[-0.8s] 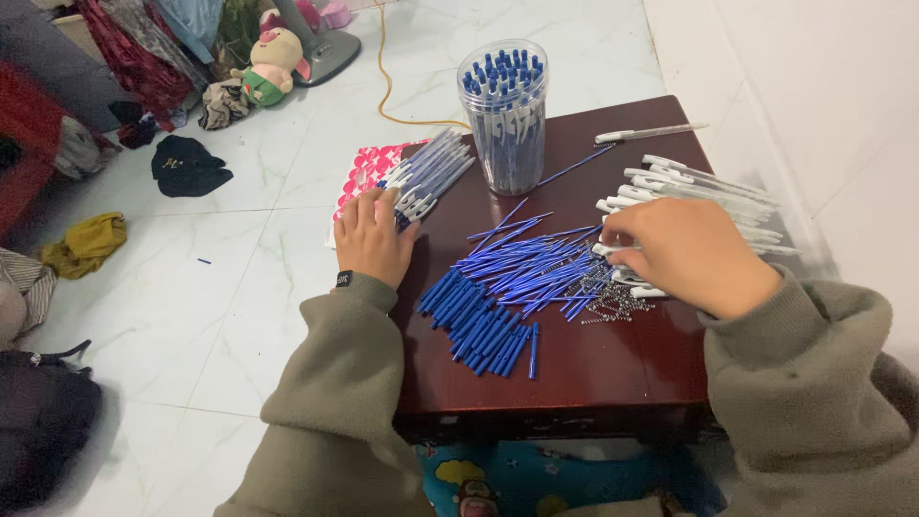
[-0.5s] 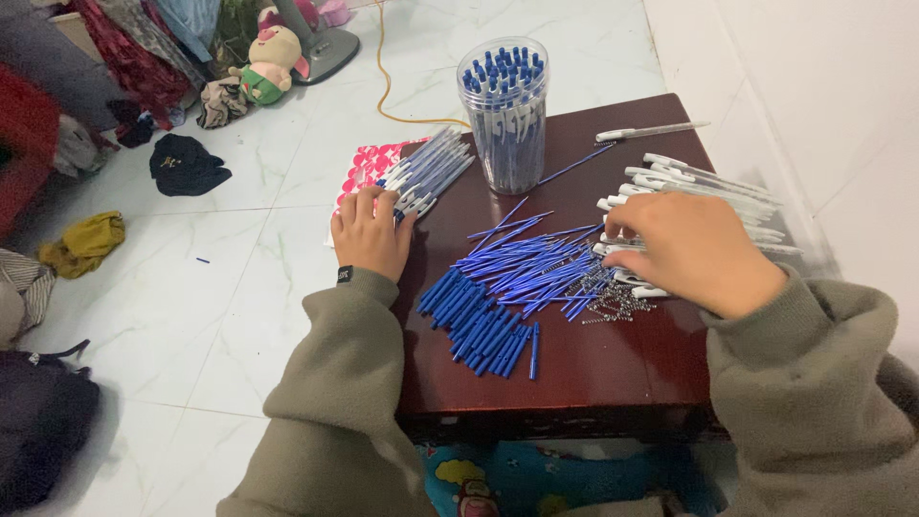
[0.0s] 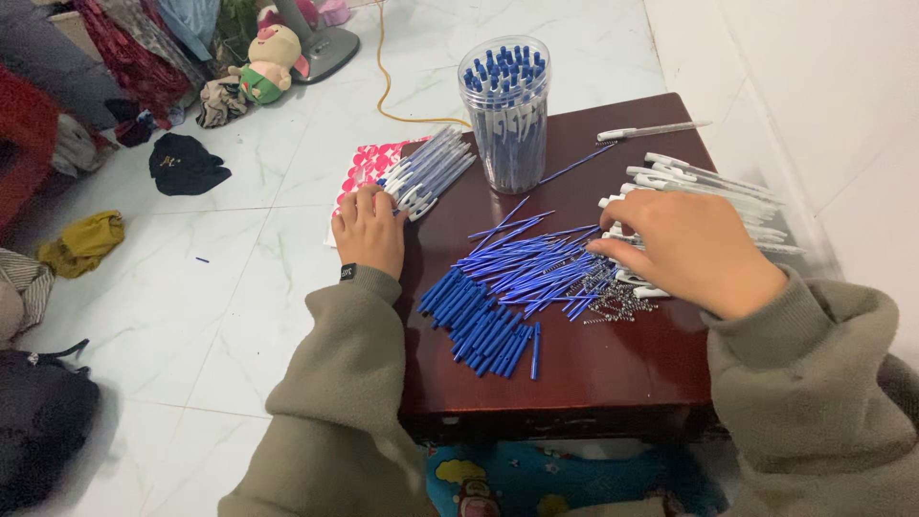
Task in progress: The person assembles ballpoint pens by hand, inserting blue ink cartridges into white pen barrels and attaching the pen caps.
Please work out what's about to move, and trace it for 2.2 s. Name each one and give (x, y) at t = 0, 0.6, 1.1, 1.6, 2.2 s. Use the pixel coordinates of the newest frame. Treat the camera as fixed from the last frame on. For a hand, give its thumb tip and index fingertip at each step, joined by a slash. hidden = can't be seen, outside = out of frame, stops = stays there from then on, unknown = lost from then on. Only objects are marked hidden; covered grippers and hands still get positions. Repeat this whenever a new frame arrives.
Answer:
white pen barrel: (615, 237) (502, 282) (489, 297) (552, 246) hidden
left hand: (403, 210)/(388, 207) (488, 298)/(476, 293) (498, 309)/(472, 303) (448, 330)/(430, 331) (472, 267)/(460, 273)
right hand: (591, 247)/(613, 229) (531, 307)/(506, 241) (529, 306)/(492, 290) (581, 267)/(529, 256) (624, 274)/(582, 263)

